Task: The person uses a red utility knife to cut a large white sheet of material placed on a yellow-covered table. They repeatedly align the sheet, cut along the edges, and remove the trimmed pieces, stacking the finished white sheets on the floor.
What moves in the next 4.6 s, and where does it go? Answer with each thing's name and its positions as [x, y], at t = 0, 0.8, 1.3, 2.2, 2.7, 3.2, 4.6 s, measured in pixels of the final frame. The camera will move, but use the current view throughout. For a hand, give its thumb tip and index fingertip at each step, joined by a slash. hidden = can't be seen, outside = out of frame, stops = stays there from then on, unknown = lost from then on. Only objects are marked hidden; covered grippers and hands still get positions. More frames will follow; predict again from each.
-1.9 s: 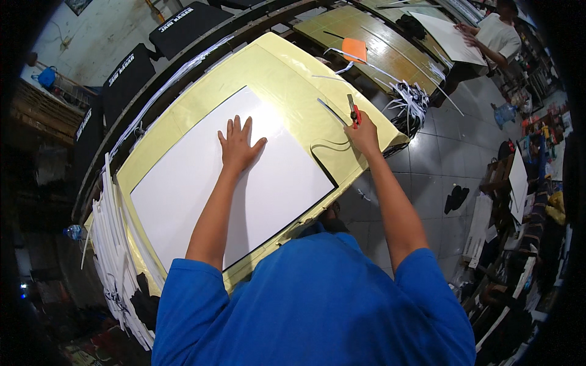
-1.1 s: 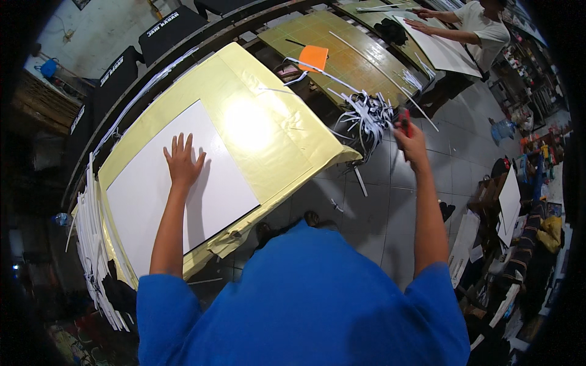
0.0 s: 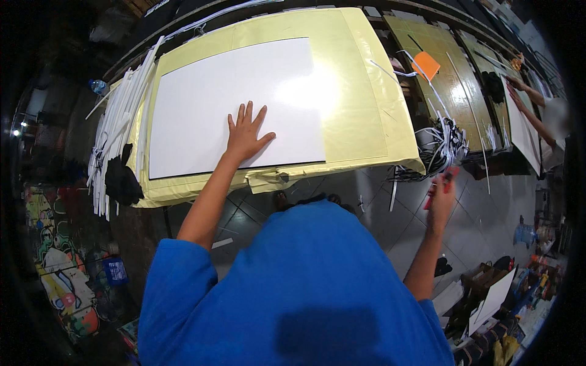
red utility knife: [443, 185] [353, 139] [344, 142] [334, 143] [333, 142] [384, 136] [335, 144]
left hand: [273, 136]/[263, 108] [282, 134]/[278, 103] unknown
right hand: [439, 176]/[439, 173] [352, 147]/[353, 144] [342, 143]/[354, 144] [334, 145]/[344, 144] [335, 144]/[341, 142] [382, 137]/[391, 138] [329, 145]/[345, 147]

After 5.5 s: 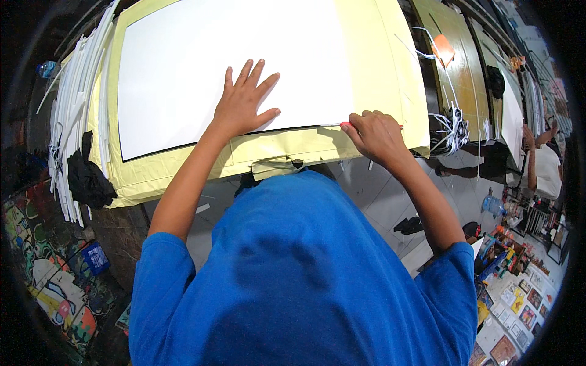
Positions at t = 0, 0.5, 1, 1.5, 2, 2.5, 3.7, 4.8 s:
large white sheet: [233, 64] [234, 65] [234, 65] [238, 61] [229, 59] [227, 43] [266, 65] [270, 63]
red utility knife: [348, 124] [344, 125] [346, 124] [393, 126] [367, 104] [407, 85] [411, 97] outside
right hand: [345, 126]/[358, 127] [340, 127]/[354, 127] [342, 126]/[356, 124] [389, 128]/[392, 134] [354, 105]/[355, 113] [386, 90]/[389, 83] [409, 104]/[411, 88] outside

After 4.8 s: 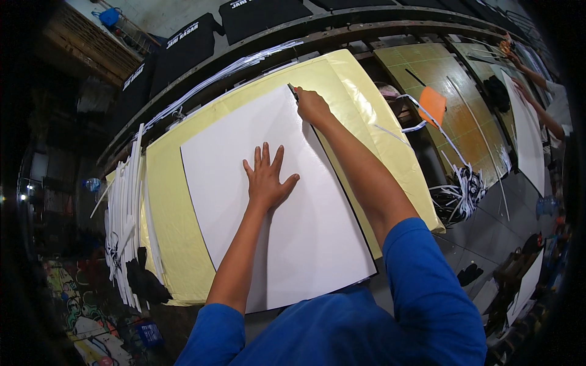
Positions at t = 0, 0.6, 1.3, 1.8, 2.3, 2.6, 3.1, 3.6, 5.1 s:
large white sheet: [273, 197] [271, 195] [277, 203] [280, 208] [275, 199] [273, 203] [271, 197] [270, 190] [267, 183]
red utility knife: [297, 95] [295, 95] [338, 174] [377, 266] [401, 277] [379, 240] [376, 222] [370, 235] [390, 224]
left hand: [296, 178]/[280, 148] [295, 177]/[280, 147] [294, 171]/[277, 142] [291, 165]/[274, 138] [288, 158]/[271, 130] [287, 160]/[272, 135] unknown
right hand: [300, 98]/[300, 96] [299, 101]/[300, 100] [345, 191]/[343, 173] [384, 289]/[381, 264] [397, 295]/[408, 275] [379, 258]/[389, 234] [372, 238]/[383, 215] [376, 253]/[376, 232] [388, 236]/[403, 213]

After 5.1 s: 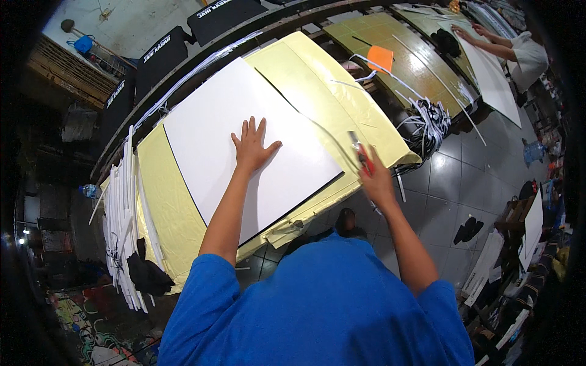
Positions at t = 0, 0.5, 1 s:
red utility knife: [363, 159] [479, 243] [435, 119]
thin black-and-white strip: [307, 117] [438, 219] [432, 144]
left hand: [279, 145]/[262, 120] [279, 143]/[262, 120] [241, 181]/[223, 161]
right hand: [365, 171]/[373, 146] [469, 246]/[481, 233] [427, 124]/[431, 115]

